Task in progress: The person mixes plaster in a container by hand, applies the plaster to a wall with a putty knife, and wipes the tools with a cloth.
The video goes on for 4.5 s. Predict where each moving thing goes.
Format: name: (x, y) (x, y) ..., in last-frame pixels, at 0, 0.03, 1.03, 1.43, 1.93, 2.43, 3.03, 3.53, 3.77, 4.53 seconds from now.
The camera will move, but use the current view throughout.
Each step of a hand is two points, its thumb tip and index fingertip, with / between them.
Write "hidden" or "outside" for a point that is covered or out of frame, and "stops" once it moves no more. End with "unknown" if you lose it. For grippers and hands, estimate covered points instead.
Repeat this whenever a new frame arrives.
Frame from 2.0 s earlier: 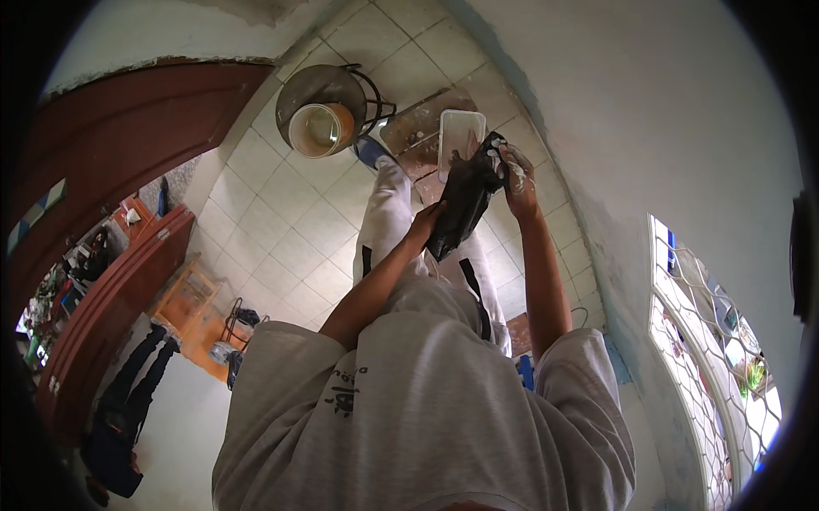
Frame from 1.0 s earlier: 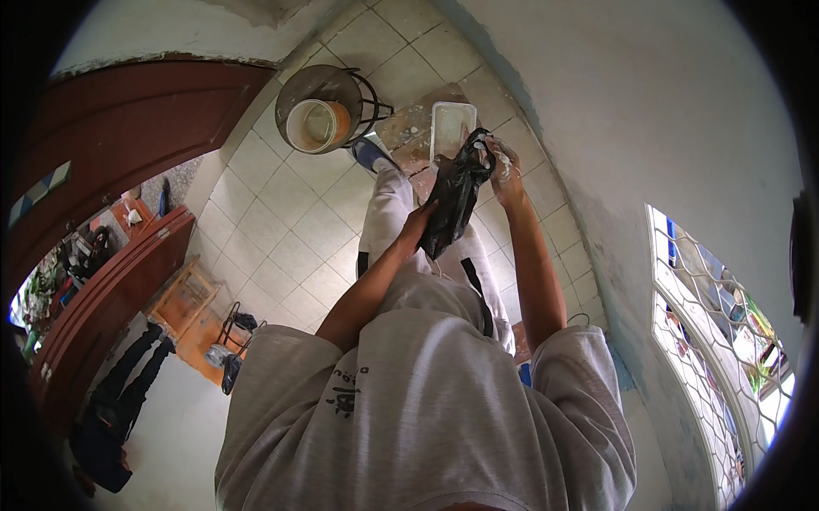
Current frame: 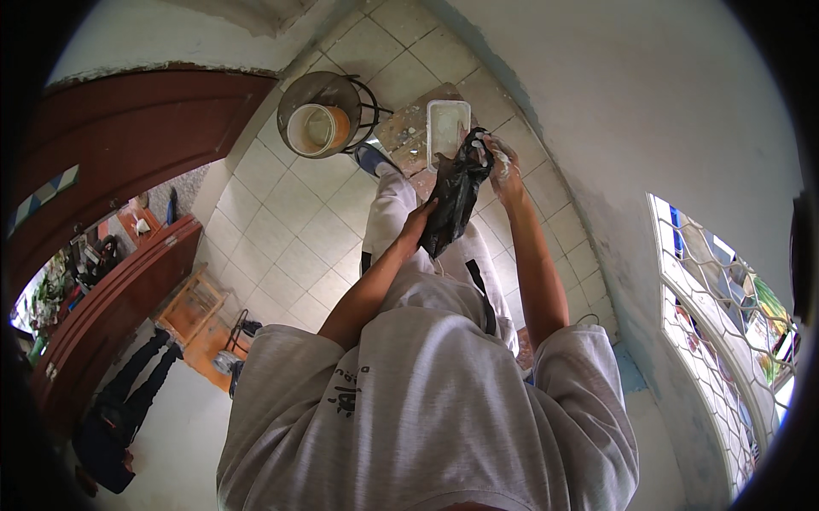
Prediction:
black plastic bag: (456, 192) (456, 192) (471, 195) (528, 205) (505, 201) (402, 126) (277, 85) (301, 94) stops
left hand: (435, 199)/(445, 203) (435, 199)/(444, 202) (452, 155)/(474, 160) (482, 126)/(487, 127) (530, 157)/(532, 166) (356, 86)/(364, 82) (258, 75)/(265, 74) (295, 114)/(300, 112) (322, 114)/(319, 103) (441, 139)/(431, 133)
right hand: (495, 142)/(484, 137) (494, 141)/(483, 137) (515, 237)/(510, 220) (549, 241)/(545, 226) (578, 235)/(556, 235) (405, 140)/(394, 144) (257, 93)/(264, 87) (303, 135)/(304, 115) (403, 158)/(414, 145) (469, 157)/(473, 150)

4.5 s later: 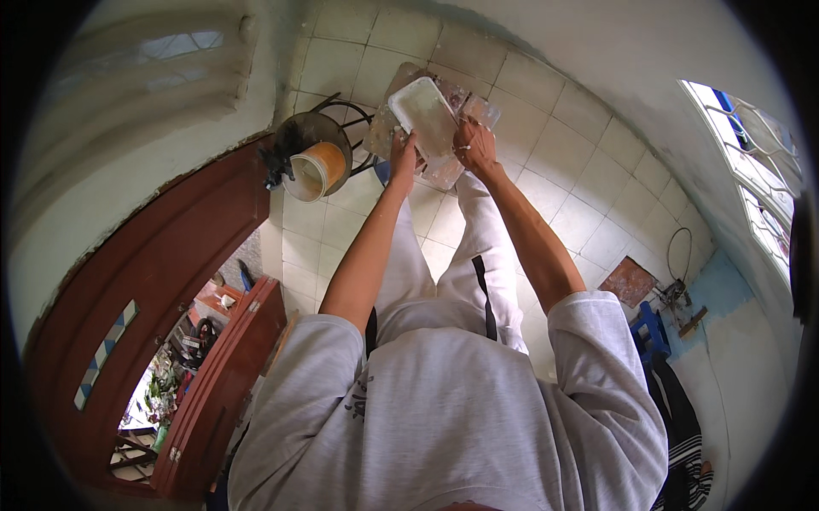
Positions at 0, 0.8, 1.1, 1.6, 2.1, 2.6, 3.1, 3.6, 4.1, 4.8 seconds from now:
white rectangular plastic container: (425, 119) (479, 346) (370, 387) (235, 325) (342, 375) (517, 289) (514, 253) (494, 237) (456, 289) (485, 294)
red plaster scraper: hidden (540, 202) (517, 207) (452, 185) (431, 209) (486, 246) (503, 280) (509, 223) (469, 221) (460, 228)
left hand: (418, 129)/(411, 126) (384, 126)/(461, 91) (354, 100)/(455, 60) (321, 117)/(434, 67) (335, 113)/(459, 65) (404, 125)/(514, 98) (409, 124)/(503, 97) (387, 125)/(483, 78) (349, 149)/(450, 86) (383, 143)/(475, 116)
right hand: (460, 130)/(461, 120) (578, 255)/(613, 195) (572, 276)/(595, 243) (499, 270)/(524, 226) (528, 265)/(542, 220) (519, 260)/(494, 219) (516, 283)/(504, 246) (544, 270)/(550, 202) (536, 298)/(542, 229) (487, 257)/(488, 205)

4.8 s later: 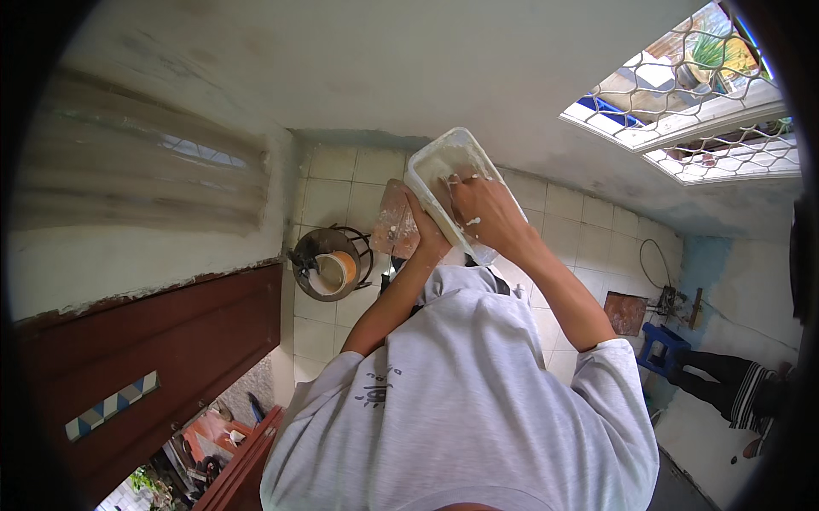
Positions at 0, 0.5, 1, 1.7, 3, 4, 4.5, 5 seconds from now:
white rectangular plastic container: (465, 194) (450, 191) (453, 182) (445, 180) (432, 173) (442, 173) stops
red plaster scraper: (449, 199) (458, 179) (446, 196) (444, 184) (438, 155) (439, 155) (423, 166) (428, 172)
left hand: (403, 188)/(443, 170) (406, 190)/(445, 172) (407, 186)/(444, 168) (401, 184)/(441, 166) (387, 178)/(424, 155) (394, 173)/(432, 150) (391, 175)/(424, 152) (390, 178)/(425, 155)
right hand: (465, 207)/(457, 182) (474, 202)/(471, 176) (467, 207)/(458, 177) (459, 197)/(455, 183) (441, 182)/(443, 169) (447, 180)/(446, 170) (439, 182)/(439, 173) (443, 192)/(438, 171)

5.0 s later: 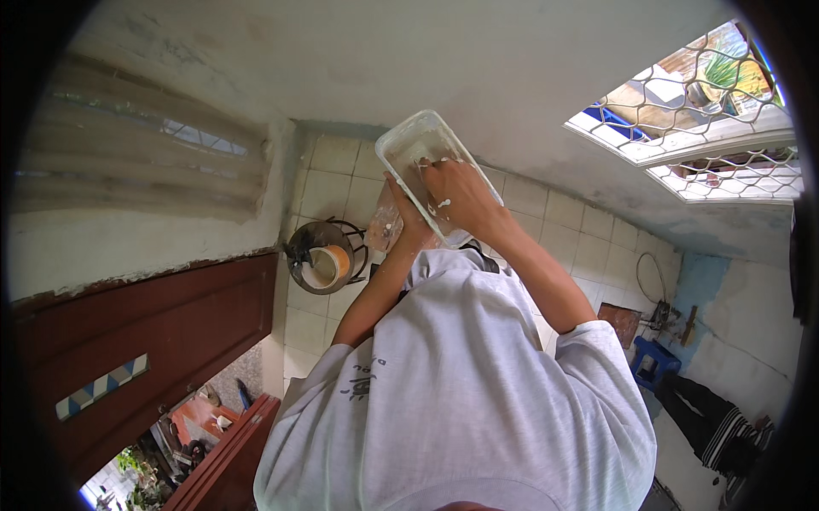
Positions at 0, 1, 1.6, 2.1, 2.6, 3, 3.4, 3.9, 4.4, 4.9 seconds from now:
white rectangular plastic container: (435, 176) (431, 181) (428, 180) (422, 182) (423, 187) (424, 192) (432, 200) stops
red plaster scraper: (424, 174) (438, 172) (422, 181) (418, 185) (432, 176) (415, 197) (414, 199) (416, 203) (421, 201) (416, 193)
left hand: (386, 177)/(423, 156) (380, 183)/(421, 157) (382, 188)/(417, 161) (379, 193)/(414, 164) (379, 198)/(416, 167) (377, 207)/(408, 173) (382, 212)/(415, 181) (383, 214)/(416, 186) (374, 210)/(411, 183) (374, 207)/(411, 177)
right hand: (437, 195)/(433, 173) (447, 185)/(443, 163) (434, 193)/(431, 179) (440, 194)/(434, 179) (447, 193)/(439, 167) (436, 210)/(421, 190) (430, 215)/(419, 198) (432, 219)/(420, 197) (436, 219)/(428, 199) (430, 212)/(422, 194)

